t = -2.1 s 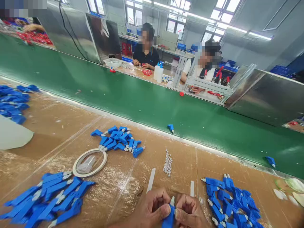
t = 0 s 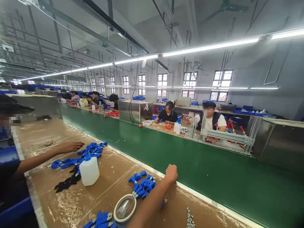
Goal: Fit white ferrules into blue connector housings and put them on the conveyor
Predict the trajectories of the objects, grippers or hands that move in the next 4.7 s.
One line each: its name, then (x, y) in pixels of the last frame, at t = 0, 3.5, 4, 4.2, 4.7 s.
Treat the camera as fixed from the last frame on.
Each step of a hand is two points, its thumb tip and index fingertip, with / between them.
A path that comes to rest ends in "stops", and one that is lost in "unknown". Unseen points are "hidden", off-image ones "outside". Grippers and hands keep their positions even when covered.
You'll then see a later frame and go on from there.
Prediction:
blue connector housing: hidden outside (181, 225) (177, 215) (179, 216)
left hand: (181, 171)/(177, 167) outside (181, 221)/(184, 219) (178, 214)/(180, 210) (179, 212)/(182, 218)

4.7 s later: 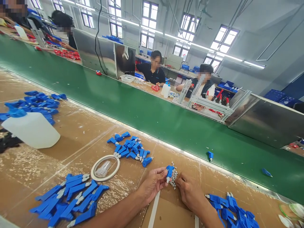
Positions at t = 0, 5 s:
blue connector housing: (210, 156) (183, 200)
left hand: (170, 170)/(171, 172) (184, 196)/(183, 190)
right hand: (181, 183)/(175, 188) outside

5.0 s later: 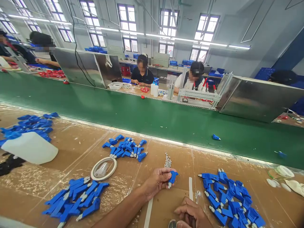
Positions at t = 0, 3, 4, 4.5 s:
blue connector housing: (172, 178) (163, 166) (159, 160) (161, 162)
left hand: (173, 175)/(175, 172) (163, 163)/(164, 165) (159, 159)/(160, 158) (160, 160)/(162, 160)
right hand: (174, 224)/(172, 216) (180, 205)/(176, 197) (175, 169)/(170, 170) (178, 164)/(181, 168)

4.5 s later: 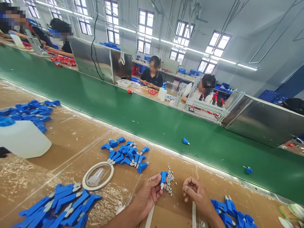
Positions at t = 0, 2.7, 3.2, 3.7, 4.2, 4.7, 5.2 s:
blue connector housing: (163, 179) (175, 210) (116, 145) hidden hidden hidden hidden
blue connector housing: (186, 141) (186, 141) (186, 141) (164, 130) (171, 137) (185, 180) (193, 206)
blue connector housing: (248, 170) (248, 170) (248, 170) (248, 170) (220, 159) (219, 184) (227, 203)
left hand: (163, 176)/(165, 176) (175, 210)/(176, 202) (117, 144)/(120, 143) (158, 132)/(157, 128) (161, 140)/(164, 140) (180, 178)/(175, 178) (187, 199)/(188, 198)
right hand: (182, 184)/(185, 190) (178, 217)/(178, 222) unknown

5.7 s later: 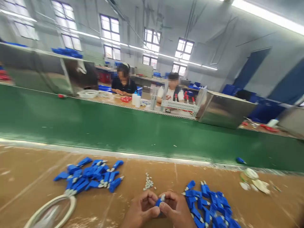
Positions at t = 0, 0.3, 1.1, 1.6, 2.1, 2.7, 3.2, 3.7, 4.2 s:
blue connector housing: (160, 202) (159, 219) (153, 209) (152, 204) (154, 208) (154, 210) (156, 213) stops
thin wooden applicator stick: hidden hidden hidden hidden hidden outside (170, 212) (167, 209) (167, 212)
left hand: (159, 210)/(157, 206) (157, 204)/(155, 222) (151, 205)/(156, 206) (154, 197)/(155, 200) (156, 200)/(156, 202) (156, 203)/(158, 206) (159, 204)/(158, 215) (159, 206)/(158, 218) (159, 207)/(159, 217)
right hand: (160, 206)/(158, 205) (162, 222)/(156, 219) (187, 206)/(183, 191) outside outside outside (179, 204)/(175, 210) (173, 209)/(169, 209) (172, 212)/(167, 213)

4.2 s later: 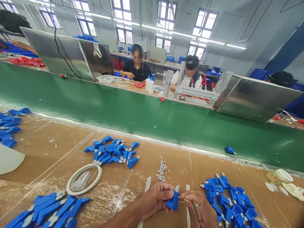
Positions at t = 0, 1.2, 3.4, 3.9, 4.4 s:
blue connector housing: (173, 199) (153, 168) (172, 202) stops
left hand: (175, 193)/(174, 201) (155, 165)/(156, 164) (172, 193)/(172, 198) (173, 193)/(174, 199) (174, 195)/(177, 200)
right hand: (188, 200)/(183, 200) (178, 227)/(174, 212) unknown

